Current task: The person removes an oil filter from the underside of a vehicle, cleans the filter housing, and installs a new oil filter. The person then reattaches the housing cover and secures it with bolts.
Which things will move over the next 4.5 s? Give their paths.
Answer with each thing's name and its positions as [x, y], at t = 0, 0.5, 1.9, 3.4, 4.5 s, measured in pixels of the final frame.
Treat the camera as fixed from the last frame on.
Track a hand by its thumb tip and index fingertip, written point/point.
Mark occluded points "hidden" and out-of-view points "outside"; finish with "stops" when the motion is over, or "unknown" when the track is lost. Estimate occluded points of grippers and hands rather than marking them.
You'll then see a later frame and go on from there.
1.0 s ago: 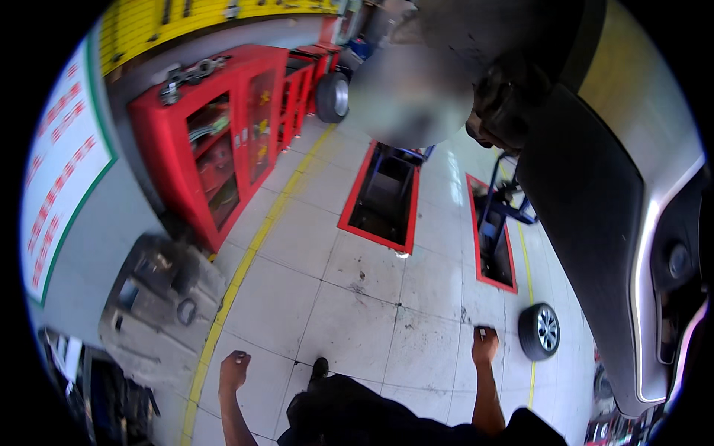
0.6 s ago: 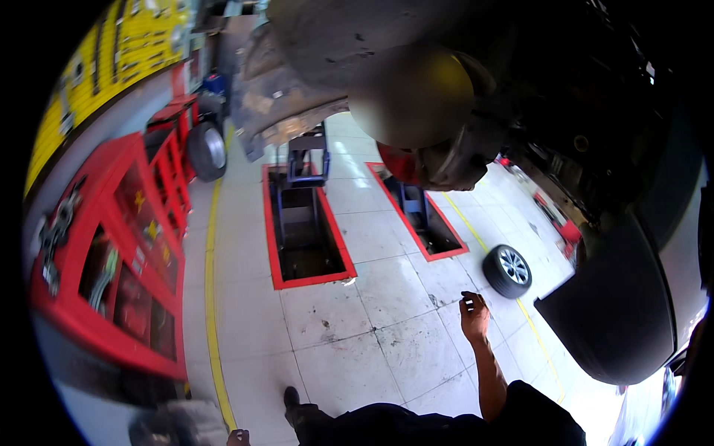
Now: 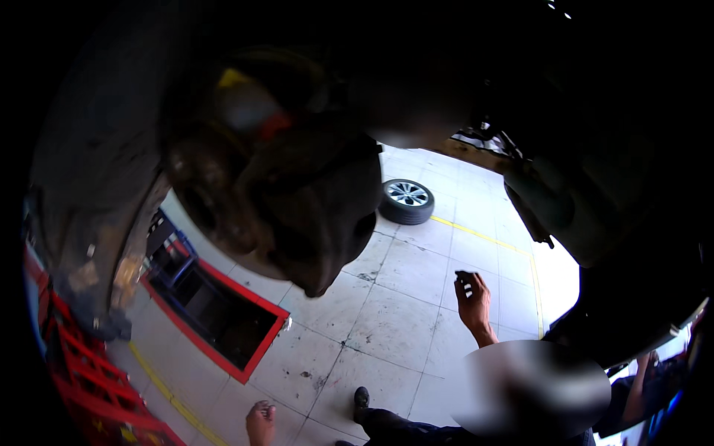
small black clip: [464, 275] [442, 178] hidden hidden hidden
left hand: [273, 410]/[268, 406] [304, 356]/[299, 353] [308, 358]/[302, 358] [318, 275]/[314, 274] [325, 134]/[310, 110]
right hand: [460, 282]/[459, 274] [440, 186]/[443, 177] [406, 159]/[407, 154] [406, 157]/[413, 146] [413, 165]/[421, 155]

